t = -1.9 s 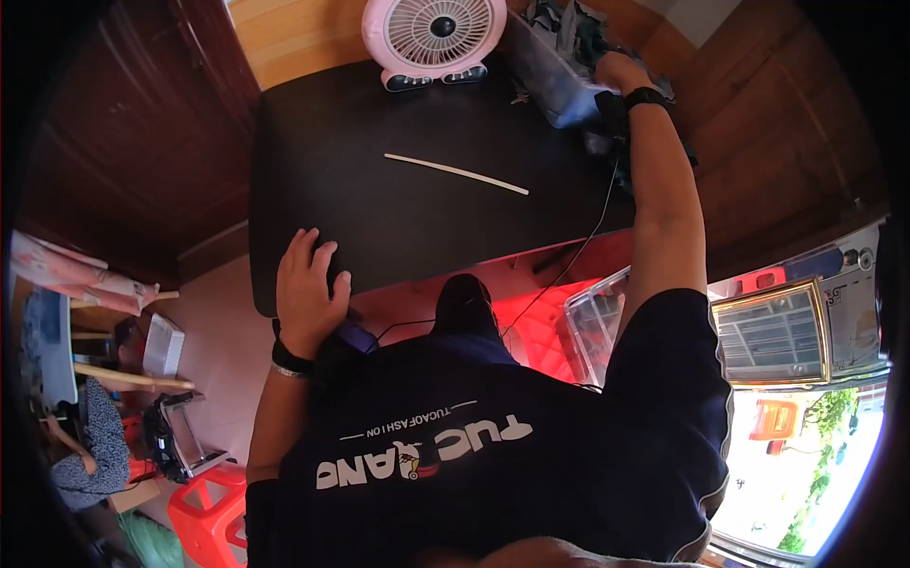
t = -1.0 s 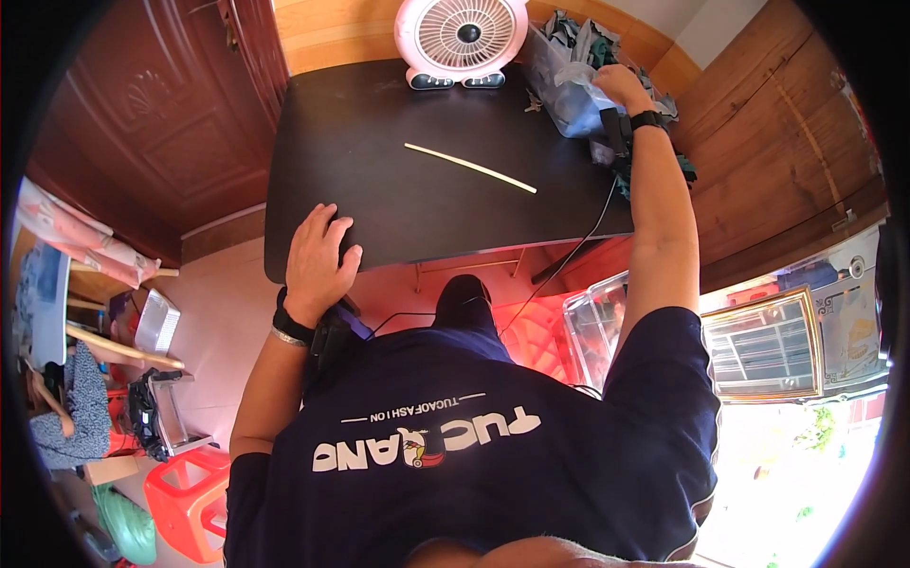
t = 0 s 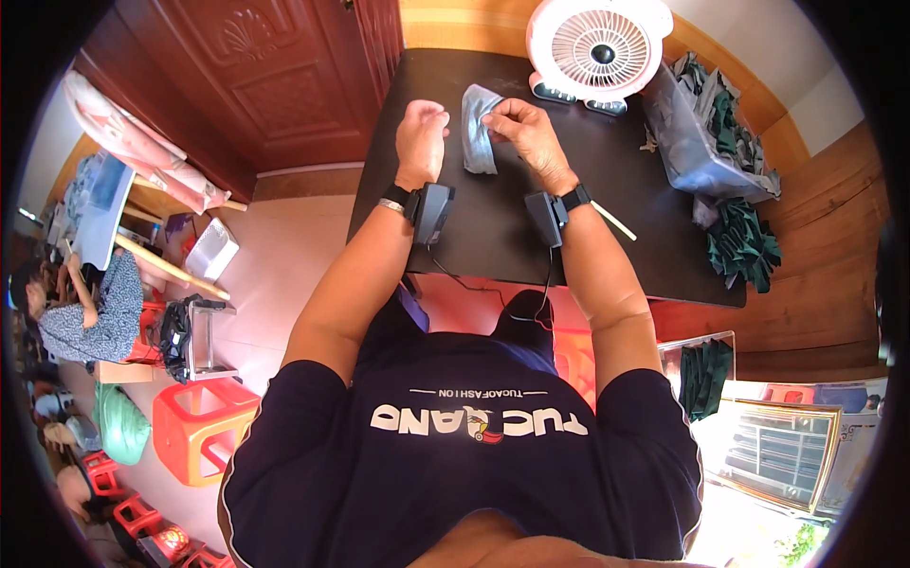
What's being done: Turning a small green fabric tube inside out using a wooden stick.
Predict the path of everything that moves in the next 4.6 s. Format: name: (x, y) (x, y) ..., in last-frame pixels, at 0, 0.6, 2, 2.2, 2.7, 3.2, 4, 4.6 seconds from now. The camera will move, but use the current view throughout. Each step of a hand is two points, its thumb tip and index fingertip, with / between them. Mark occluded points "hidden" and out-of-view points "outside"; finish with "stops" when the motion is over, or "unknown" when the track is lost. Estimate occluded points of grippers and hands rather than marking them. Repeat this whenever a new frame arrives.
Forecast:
green fabric tube with grey reverse: (478, 125) (466, 140) (460, 137) (466, 141) (460, 153) (447, 144) (470, 146) (477, 158)
left hand: (443, 114)/(441, 111) (460, 129)/(456, 135) (444, 135)/(454, 127) (455, 132)/(467, 127) (451, 122)/(452, 109) (438, 127)/(445, 120) (463, 126)/(459, 112) (458, 126)/(480, 134)
right hand: (485, 119)/(489, 122) (471, 137)/(472, 138) (471, 137)/(475, 134) (478, 130)/(481, 126) (464, 132)/(468, 126) (465, 132)/(470, 132) (477, 128)/(479, 122) (482, 133)/(479, 128)

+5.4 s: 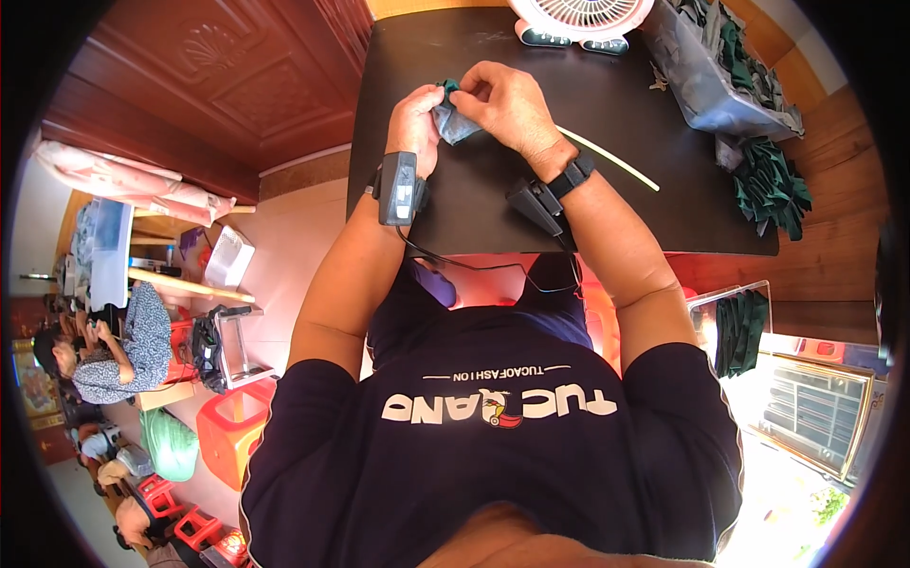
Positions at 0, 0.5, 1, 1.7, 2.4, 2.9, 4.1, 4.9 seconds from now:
green fabric tube with grey reverse: (451, 111) (441, 114) (453, 113) (439, 94) (448, 78) (433, 91) (427, 79) (435, 78)
left hand: (437, 88)/(445, 88) (424, 82)/(432, 82) (452, 99)/(457, 100) (418, 96)/(425, 86) (439, 93)/(444, 82) (414, 89)/(423, 75) (427, 82)/(438, 80) (435, 87)/(438, 83)
right hand: (455, 98)/(471, 92) (451, 101)/(457, 82) (465, 84)/(472, 92) (454, 101)/(462, 93) (471, 87)/(477, 83) (453, 110)/(459, 103) (449, 95)/(455, 95) (467, 91)/(466, 95)

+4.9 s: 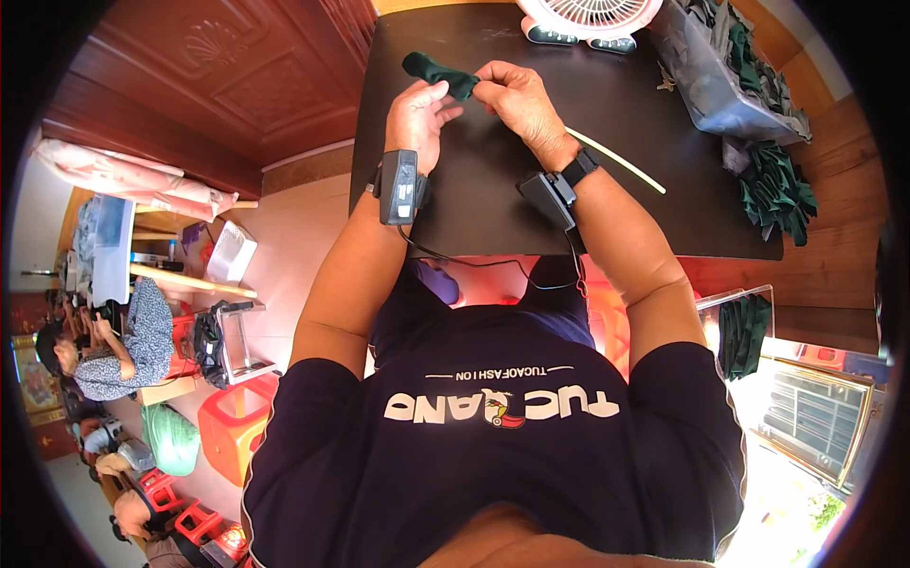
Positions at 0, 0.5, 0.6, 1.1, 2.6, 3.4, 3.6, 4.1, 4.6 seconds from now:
green fabric tube with grey reverse: (441, 75) (452, 72) (450, 73) (451, 88) (468, 90) (447, 93) (456, 94) (459, 92) (450, 92)
left hand: (440, 84)/(444, 80) (451, 87)/(457, 79) (446, 89)/(451, 80) (433, 91)/(458, 77) (452, 110)/(458, 100) (440, 88)/(444, 85) (441, 92)/(445, 90) (444, 84)/(443, 91) (444, 95)/(452, 90)
right hand: (473, 89)/(472, 92) (464, 91)/(468, 98) (463, 94)/(467, 100) (465, 96)/(468, 94) (479, 72)/(478, 69) (470, 82)/(476, 76) (472, 80)/(471, 87) (468, 81)/(473, 82) (464, 96)/(468, 94)

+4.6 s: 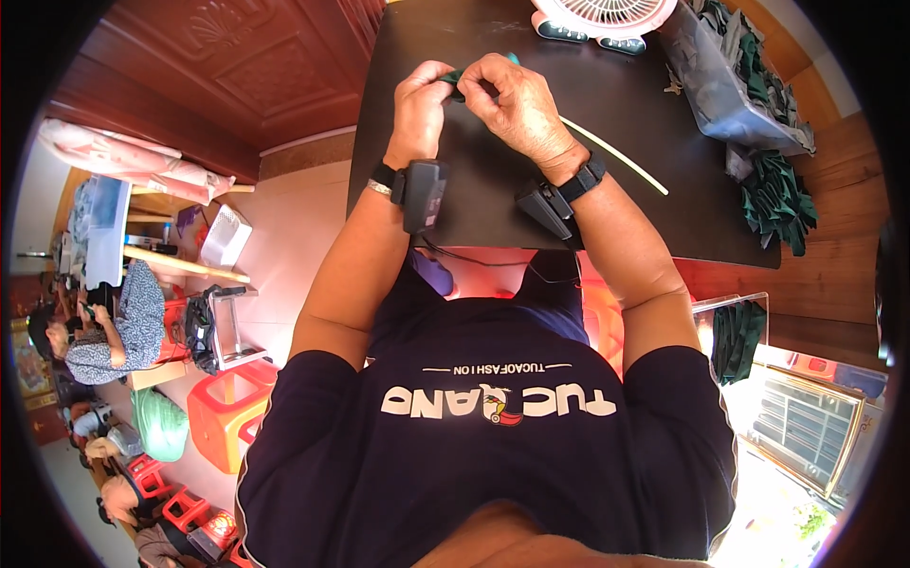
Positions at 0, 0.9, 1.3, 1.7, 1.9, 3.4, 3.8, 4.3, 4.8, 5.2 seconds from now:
green fabric tube with grey reverse: (455, 81) (435, 66) (445, 67) (447, 67) (460, 72) (477, 90) (461, 81) stops
left hand: (449, 84)/(457, 79) (416, 71)/(424, 66) (437, 73)/(445, 70) (432, 73)/(446, 68) (454, 82)/(467, 76) (456, 91)/(468, 86) (452, 85)/(461, 82) (451, 85)/(464, 79) (446, 91)/(467, 91) (438, 85)/(453, 91)
right hand: (470, 86)/(474, 84) (482, 69)/(486, 62) (461, 92)/(472, 82) (463, 89)/(473, 81) (476, 86)/(484, 82) (488, 71)/(497, 71) (504, 55)/(497, 54) (478, 76)/(478, 68) (474, 96)/(467, 83) (503, 71)/(507, 63)

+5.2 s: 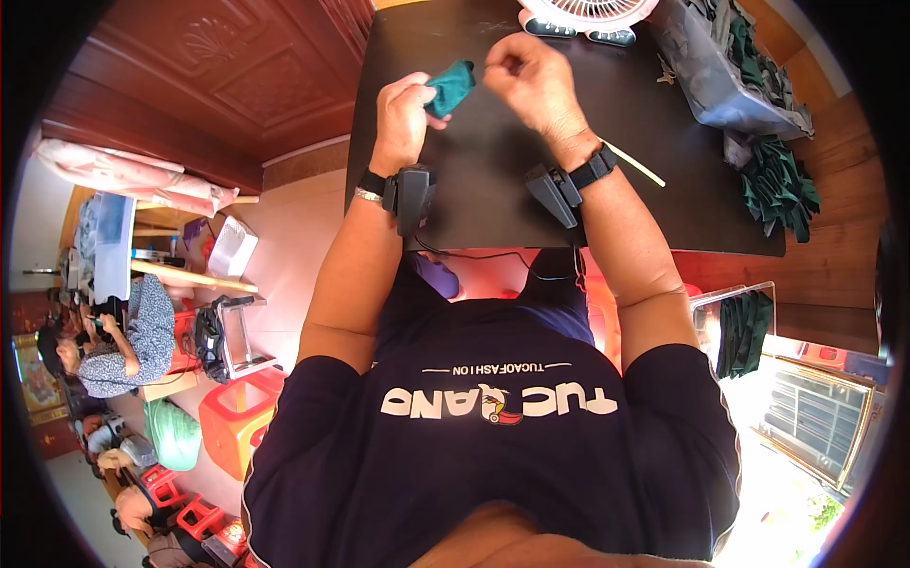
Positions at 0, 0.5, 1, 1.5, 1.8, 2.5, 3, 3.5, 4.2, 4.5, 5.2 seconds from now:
green fabric tube with grey reverse: (449, 88) (452, 102) (464, 90) (476, 104) (373, 72) (413, 63) (457, 92) (404, 72) (401, 98) (386, 105) (456, 98)
thin wooden stick: (607, 146) (607, 146) (607, 146) (607, 146) (582, 137) (491, 90) (497, 97) (514, 76) (480, 104) (483, 99) (497, 72)
left hand: (426, 91)/(443, 96) (441, 92)/(455, 93) (442, 90)/(453, 91) (472, 112)/(484, 115) (351, 63)/(383, 47) (402, 56)/(434, 47) (434, 87)/(459, 67) (403, 75)/(409, 65) (366, 82)/(381, 82) (357, 84)/(369, 81) (421, 82)/(451, 70)
right hand: (490, 73)/(494, 64) (467, 88)/(459, 75) (486, 65)/(490, 57) (506, 41)/(503, 36) (546, 105)/(555, 89) (459, 94)/(471, 77) (470, 98)/(469, 101) (494, 66)/(494, 63) (456, 109)/(456, 104) (457, 107)/(459, 103) (471, 78)/(472, 81)

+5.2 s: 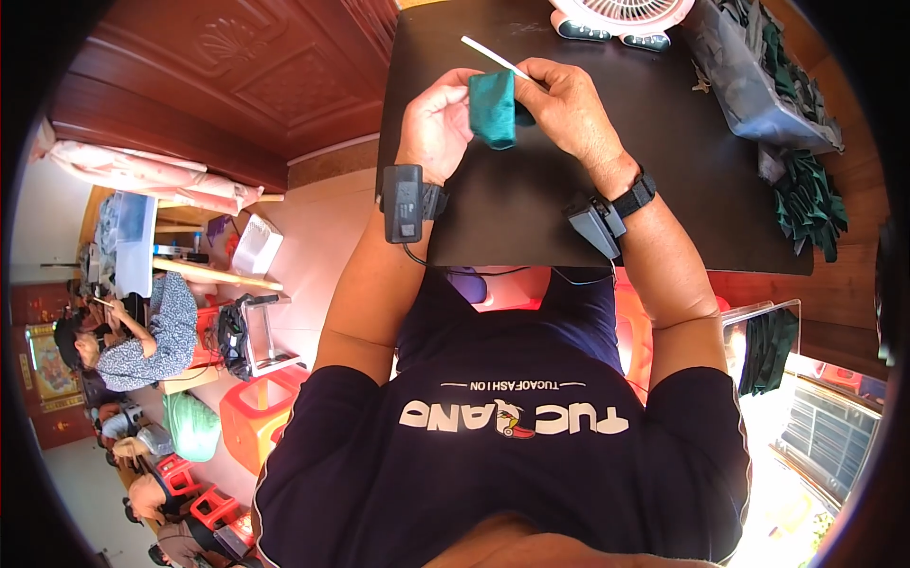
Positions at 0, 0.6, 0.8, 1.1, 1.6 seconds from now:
green fabric tube with grey reverse: (492, 105) (485, 96) (476, 76) (492, 87) (473, 102)
thin wooden stick: (545, 87) (572, 89) (544, 103) (550, 94) (540, 99)
left hand: (455, 86)/(486, 75) (463, 77)/(491, 82) (448, 65)/(507, 71) (477, 93)/(502, 82) (460, 88)/(483, 85)
right hand: (508, 84)/(508, 86) (513, 74)/(523, 73) (498, 104)/(509, 87) (516, 92)/(507, 90) (503, 95)/(502, 102)

